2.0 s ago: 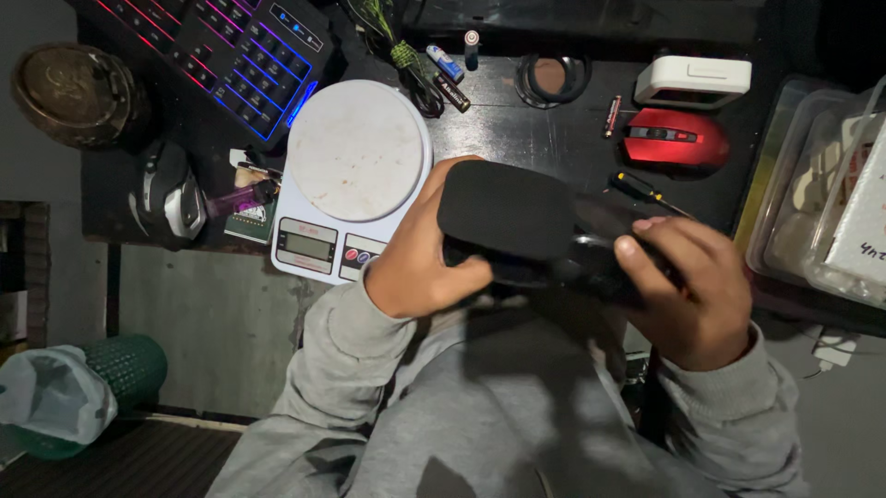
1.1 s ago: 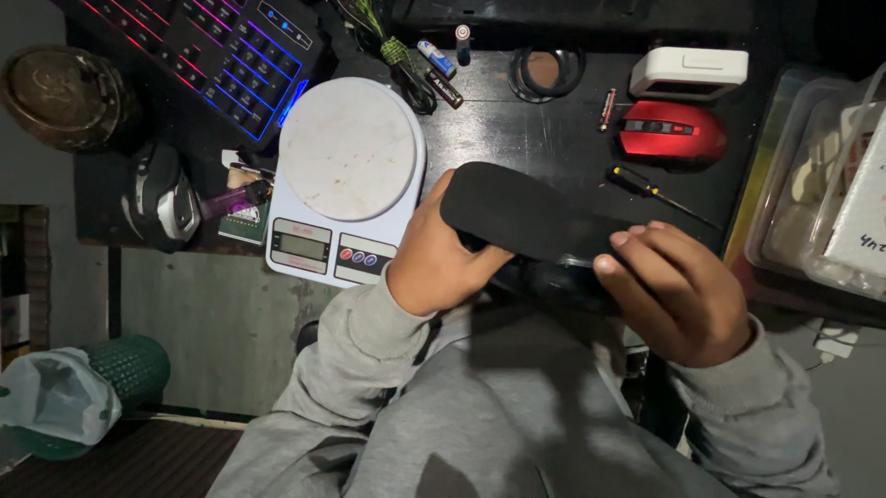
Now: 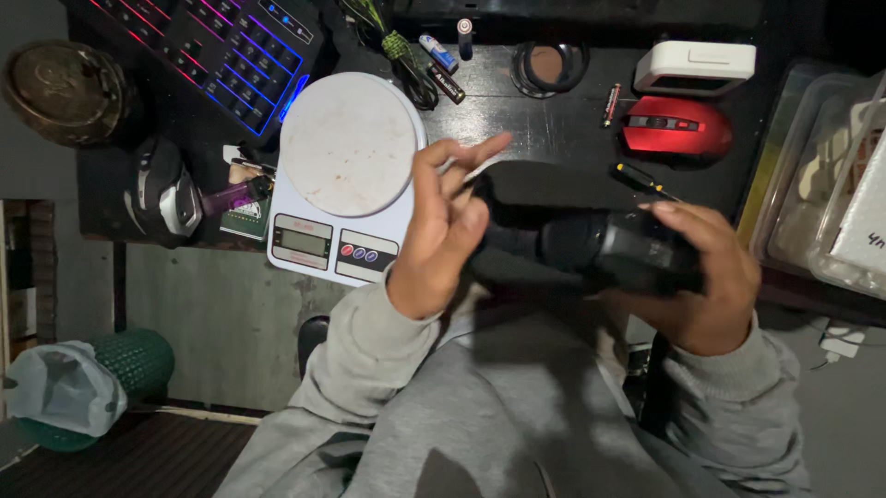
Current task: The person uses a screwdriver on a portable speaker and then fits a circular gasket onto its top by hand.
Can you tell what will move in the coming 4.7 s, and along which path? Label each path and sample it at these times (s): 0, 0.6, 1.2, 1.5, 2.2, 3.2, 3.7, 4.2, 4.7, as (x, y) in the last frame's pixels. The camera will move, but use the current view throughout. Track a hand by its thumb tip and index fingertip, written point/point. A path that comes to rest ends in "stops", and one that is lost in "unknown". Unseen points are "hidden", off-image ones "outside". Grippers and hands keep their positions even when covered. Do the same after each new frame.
black portable speaker with red loop: (581, 242) (568, 256) (566, 256) (585, 262) (568, 278) (558, 306) (547, 301) (545, 268) (562, 235)
left hand: (478, 206)/(468, 143) (513, 222)/(530, 184) (505, 209)/(527, 184) (496, 235)/(531, 180) (509, 231)/(522, 199) (532, 302)/(537, 245) (493, 288)/(546, 241) (451, 204)/(532, 138) (477, 206)/(521, 161)
right hand: (596, 285)/(663, 210) (610, 304)/(637, 219) (604, 314)/(643, 235) (627, 305)/(667, 232) (619, 337)/(644, 252) (625, 350)/(626, 278) (606, 337)/(617, 258) (575, 314)/(610, 224) (586, 270)/(655, 200)

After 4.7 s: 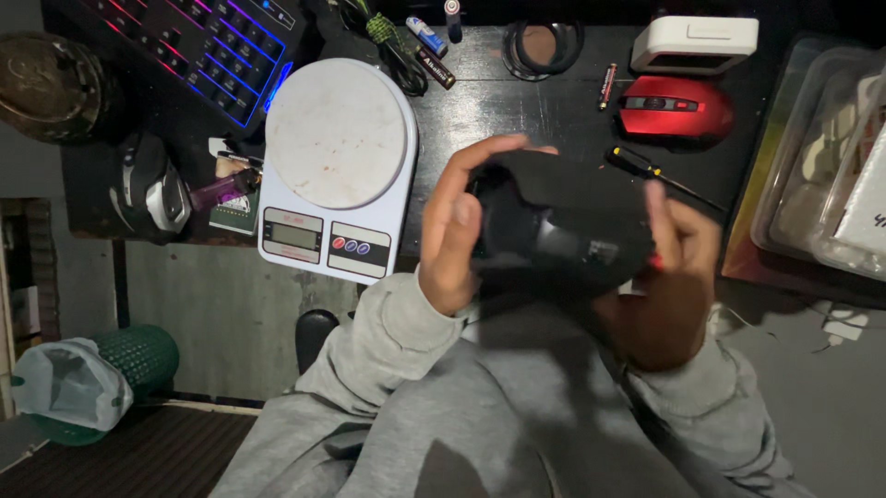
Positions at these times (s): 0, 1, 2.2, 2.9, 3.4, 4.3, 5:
black portable speaker with red loop: (559, 225) (549, 220) (556, 216) (548, 220) (550, 233) (553, 241) (541, 228)
left hand: (466, 199)/(515, 149) (456, 216)/(510, 150) (568, 261)/(526, 145) (555, 284)/(517, 158) (565, 302)/(529, 165) (572, 310)/(550, 173) (536, 281)/(536, 164)
right hand: (587, 259)/(657, 186) (613, 273)/(633, 219) (596, 246)/(630, 174) (591, 242)/(604, 207) (609, 255)/(619, 227) (614, 267)/(613, 246) (558, 325)/(611, 228)

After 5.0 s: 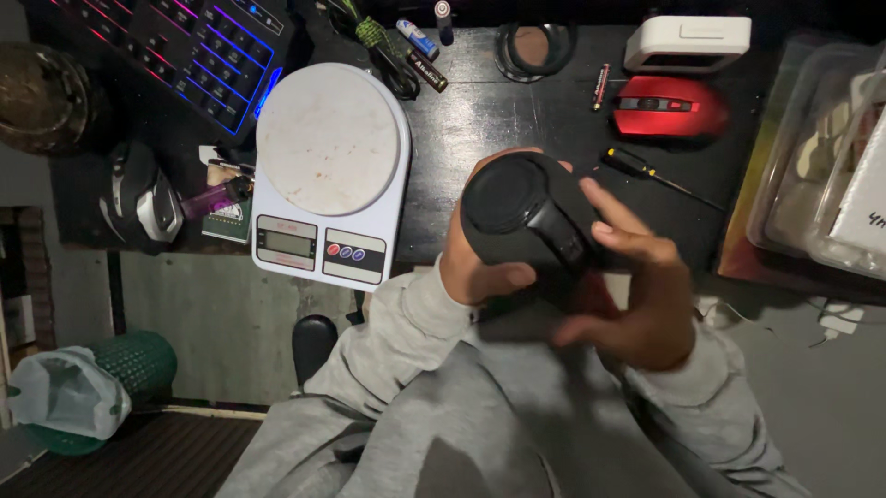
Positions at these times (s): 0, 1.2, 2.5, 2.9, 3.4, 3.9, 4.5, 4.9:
black portable speaker with red loop: (533, 228) (582, 230) (568, 245) (577, 237) (572, 232) (563, 199) (570, 204) (558, 208)
left hand: (528, 283)/(527, 161) (572, 282)/(550, 173) (588, 314)/(558, 214) (571, 290)/(557, 203) (564, 271)/(553, 202) (518, 212)/(526, 135) (518, 202)/(544, 141) (508, 204)/(546, 141)
right hand: (551, 326)/(604, 227) (608, 266)/(635, 200) (579, 274)/(599, 230) (593, 294)/(604, 206) (537, 307)/(608, 209) (658, 254)/(666, 195) (685, 163)/(570, 133) (599, 271)/(594, 128)

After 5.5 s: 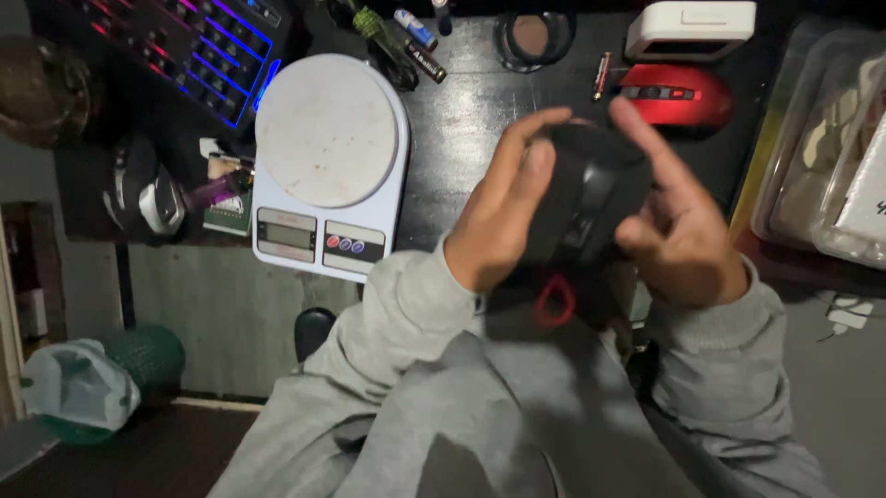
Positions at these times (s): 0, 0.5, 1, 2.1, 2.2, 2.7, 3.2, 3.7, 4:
black portable speaker with red loop: (581, 196) (592, 169) (586, 171) (586, 195) (587, 192) (589, 199) (564, 184) (561, 188) (552, 193)
left hand: (545, 154)/(562, 121) (547, 166)/(536, 83) (554, 225)/(545, 100) (547, 247)/(549, 131) (550, 247)/(550, 133) (561, 258)/(558, 147) (526, 225)/(526, 136) (540, 246)/(524, 125) (498, 205)/(483, 120)
right hand: (631, 232)/(616, 117) (632, 221)/(645, 84) (620, 235)/(648, 88) (616, 261)/(636, 119) (612, 260)/(634, 124) (606, 273)/(640, 124) (588, 240)/(601, 121) (565, 261)/(610, 121) (744, 149)/(762, 111)

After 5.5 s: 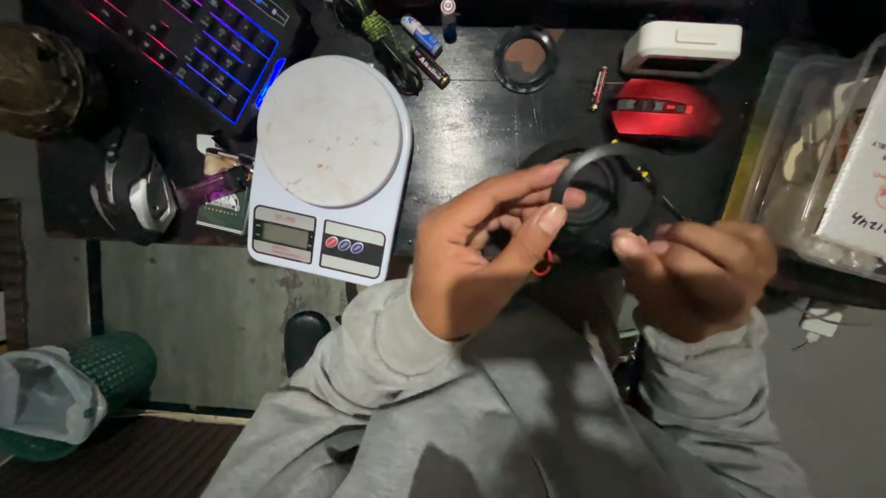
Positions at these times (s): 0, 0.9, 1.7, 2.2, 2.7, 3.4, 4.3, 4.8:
black portable speaker with red loop: (570, 198) (570, 198) (542, 177) (539, 168) (549, 169) (562, 183) stops
black circular gasket ring: (605, 198) (684, 142) (685, 164) (671, 175) (663, 178) (638, 239) (605, 258) (580, 190)
left hand: (550, 221)/(558, 169) (552, 225)/(508, 117) (467, 134)/(565, 153) (475, 150)/(519, 139) (573, 237)/(503, 106) (563, 242)/(541, 121) (562, 285)/(566, 281) (538, 201)/(535, 182)
right hand: (632, 237)/(616, 247) (721, 157)/(730, 116) (725, 180)/(724, 163) (712, 184)/(710, 167) (695, 193)/(702, 179) (673, 235)/(695, 246) (623, 261)/(664, 268) (630, 192)/(637, 178)

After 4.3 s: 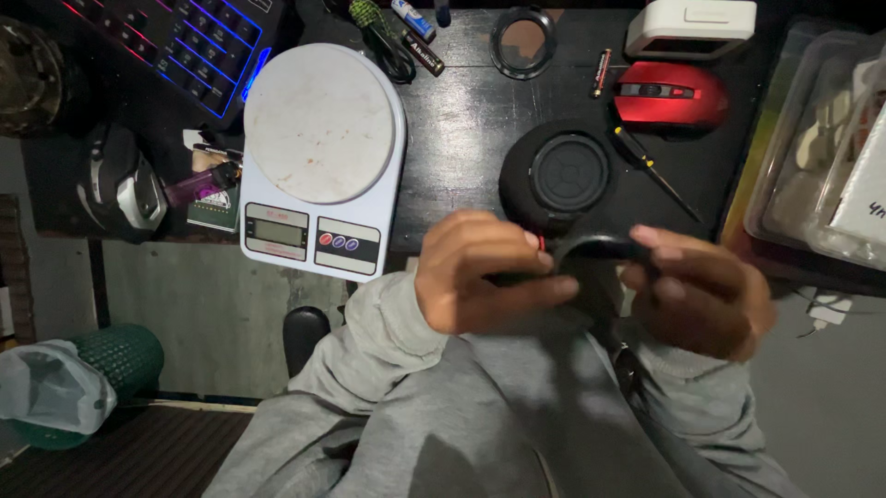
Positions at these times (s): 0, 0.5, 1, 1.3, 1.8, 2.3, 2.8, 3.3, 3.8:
black circular gasket ring: (604, 257) (579, 185) (571, 174) (571, 171) (570, 173) (572, 172) (567, 180) (568, 182) (568, 190)
left hand: (560, 284)/(563, 282) (534, 196)/(531, 176) (530, 174)/(527, 155) (530, 171)/(527, 149) (539, 201)/(530, 145) (544, 199)/(535, 137) (564, 225)/(553, 140) (549, 241)/(547, 145) (549, 242)/(550, 146)
right hand: (623, 258)/(667, 266) (631, 185)/(639, 170) (615, 172)/(623, 153) (611, 171)/(620, 155) (593, 210)/(622, 156) (593, 201)/(612, 134) (566, 227)/(603, 151) (561, 243)/(595, 134) (555, 246)/(587, 139)

